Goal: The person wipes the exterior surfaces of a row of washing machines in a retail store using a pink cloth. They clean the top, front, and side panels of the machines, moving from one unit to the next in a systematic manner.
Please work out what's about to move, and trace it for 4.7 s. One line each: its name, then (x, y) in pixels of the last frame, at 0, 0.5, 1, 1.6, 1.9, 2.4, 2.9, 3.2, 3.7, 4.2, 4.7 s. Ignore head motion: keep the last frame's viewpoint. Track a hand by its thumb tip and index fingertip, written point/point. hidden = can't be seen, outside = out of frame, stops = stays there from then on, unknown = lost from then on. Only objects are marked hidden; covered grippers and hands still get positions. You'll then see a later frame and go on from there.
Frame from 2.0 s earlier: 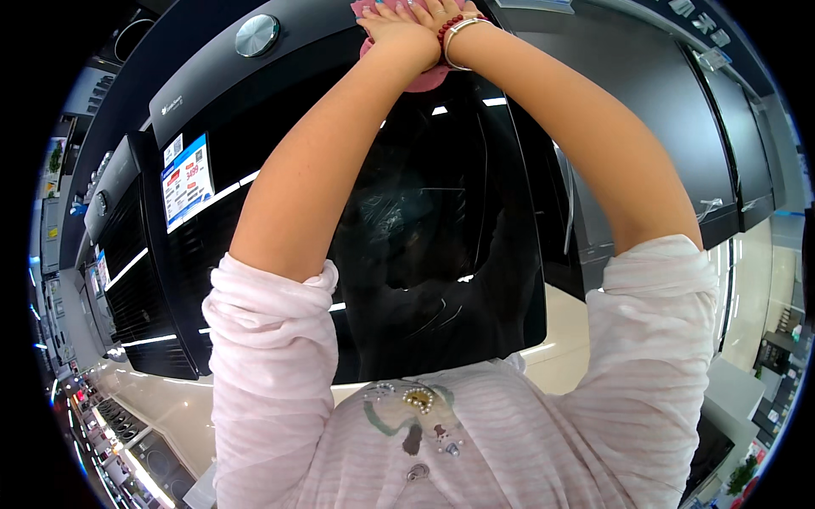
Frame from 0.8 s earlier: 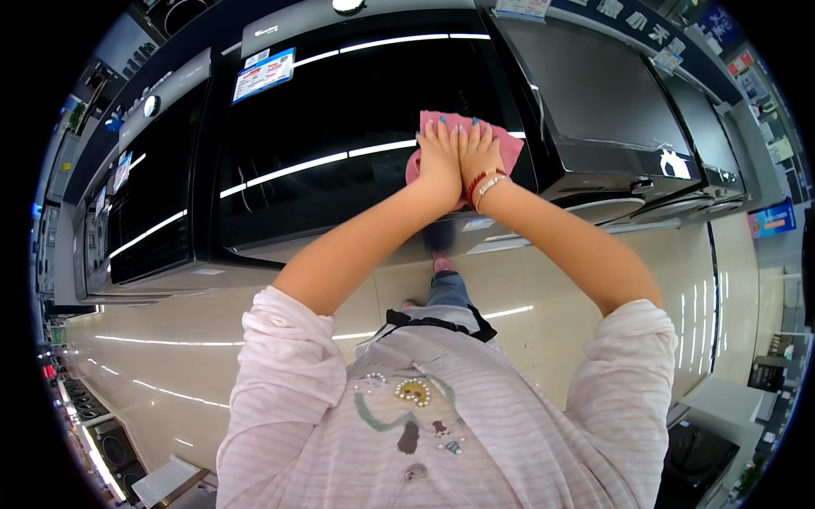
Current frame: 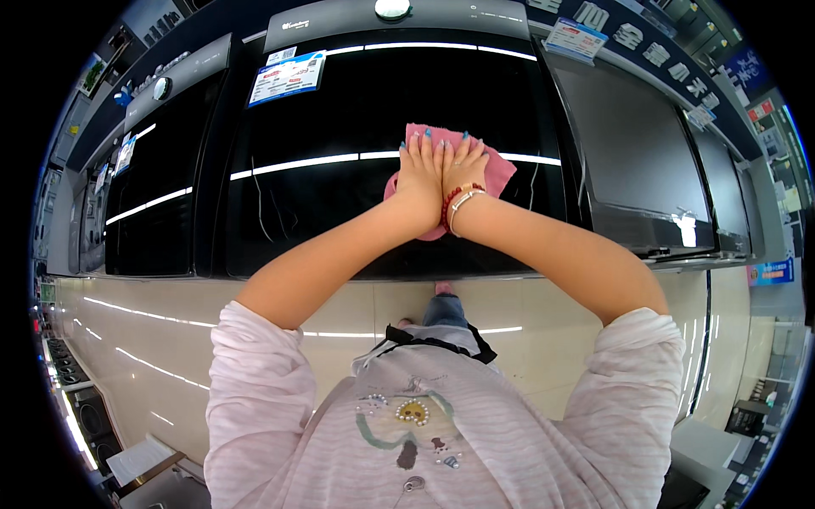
pink cloth: (447, 174) (425, 78) (419, 52) (405, 100) (405, 145) (402, 192) (410, 133) (409, 98) (408, 62) (398, 70) (386, 130)
left hand: (432, 198)/(440, 144) (404, 97)/(414, 52) (413, 67)/(406, 29) (393, 117)/(392, 72) (396, 161)/(390, 115) (394, 210)/(390, 159) (396, 156)/(396, 100) (397, 120)/(397, 69) (393, 72)/(393, 39) (389, 78)/(382, 46) unknown
right hand: (452, 194)/(447, 142) (430, 91)/(423, 53) (426, 71)/(415, 29) (415, 108)/(399, 74) (415, 158)/(397, 112) (418, 212)/(396, 160) (416, 132)/(409, 96) (412, 99)/(409, 67) (409, 64)/(407, 37) (399, 65)/(398, 43) (394, 138)/(382, 98)

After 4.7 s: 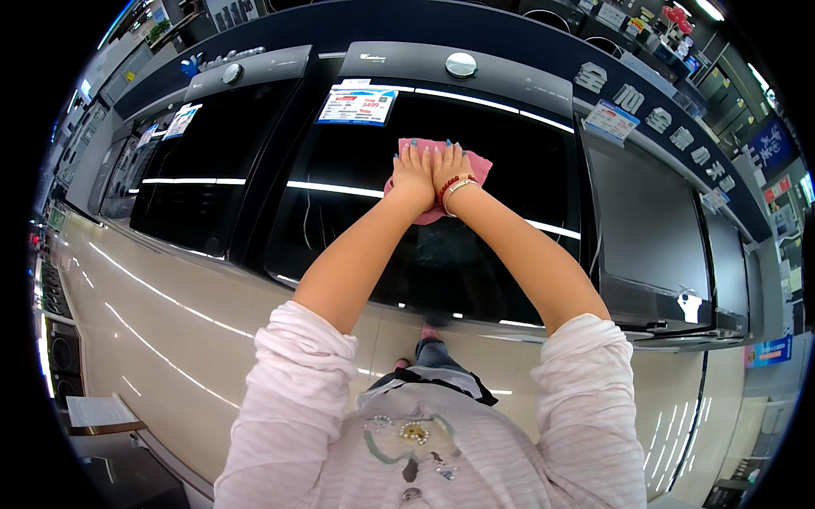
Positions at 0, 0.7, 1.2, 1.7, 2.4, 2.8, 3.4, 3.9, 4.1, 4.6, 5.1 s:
pink cloth: (434, 177) (431, 194) (433, 145) (432, 112) (432, 137) (433, 187) (426, 250) (425, 256) (428, 240) (438, 162) (441, 122)
right hand: (440, 185)/(436, 147) (438, 209)/(430, 160) (438, 153)/(435, 118) (436, 119)/(435, 86) (433, 132)/(434, 113) (433, 186)/(433, 156) (427, 246)/(427, 218) (428, 248)/(432, 220) (430, 234)/(436, 205) (440, 154)/(446, 131) (443, 113)/(447, 99)

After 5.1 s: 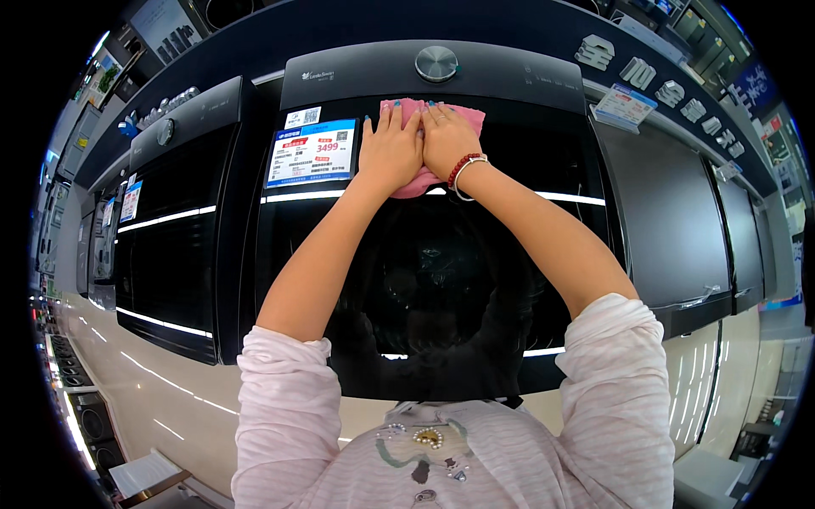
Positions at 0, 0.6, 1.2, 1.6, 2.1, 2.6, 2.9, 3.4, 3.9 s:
pink cloth: (423, 144) (430, 153) (448, 251) (451, 261) (462, 172) (413, 139) (416, 137) (540, 139) (552, 215)
left hand: (418, 135)/(413, 111) (425, 148)/(417, 123) (442, 251)/(434, 217) (446, 258)/(444, 222) (465, 166)/(460, 134) (410, 131)/(394, 106) (417, 131)/(397, 103) (545, 133)/(531, 107) (567, 219)/(565, 186)
right hand: (424, 132)/(425, 111) (429, 144)/(432, 121) (445, 248)/(452, 214) (450, 255)/(458, 220) (467, 165)/(474, 135) (410, 130)/(411, 102) (418, 130)/(415, 103) (545, 136)/(547, 112) (564, 212)/(576, 185)

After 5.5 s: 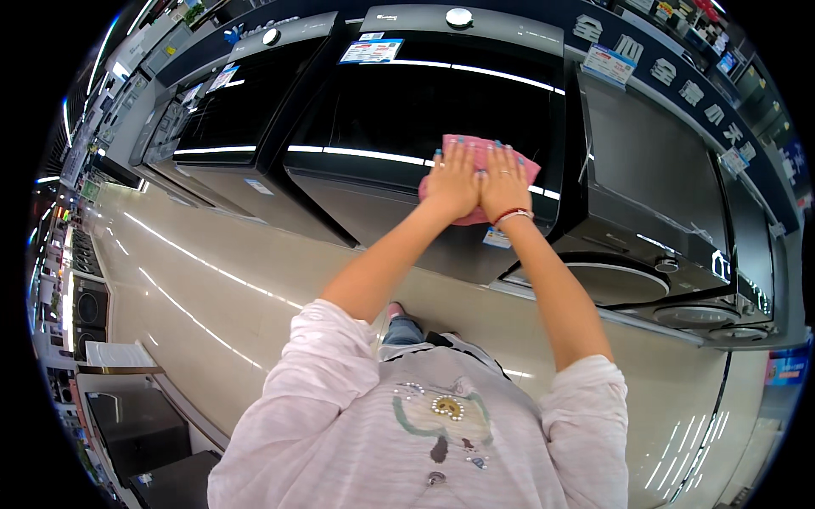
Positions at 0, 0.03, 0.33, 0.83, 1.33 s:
pink cloth: (480, 178) (497, 183) (508, 197) (413, 192) (399, 187)
left hand: (479, 175)/(469, 146) (491, 179)/(482, 150) (515, 200)/(517, 171) (387, 205)/(401, 169) (379, 208)/(396, 166)
right hand: (484, 175)/(493, 149) (496, 179)/(505, 154) (522, 199)/(538, 174) (388, 205)/(412, 160) (380, 205)/(403, 161)

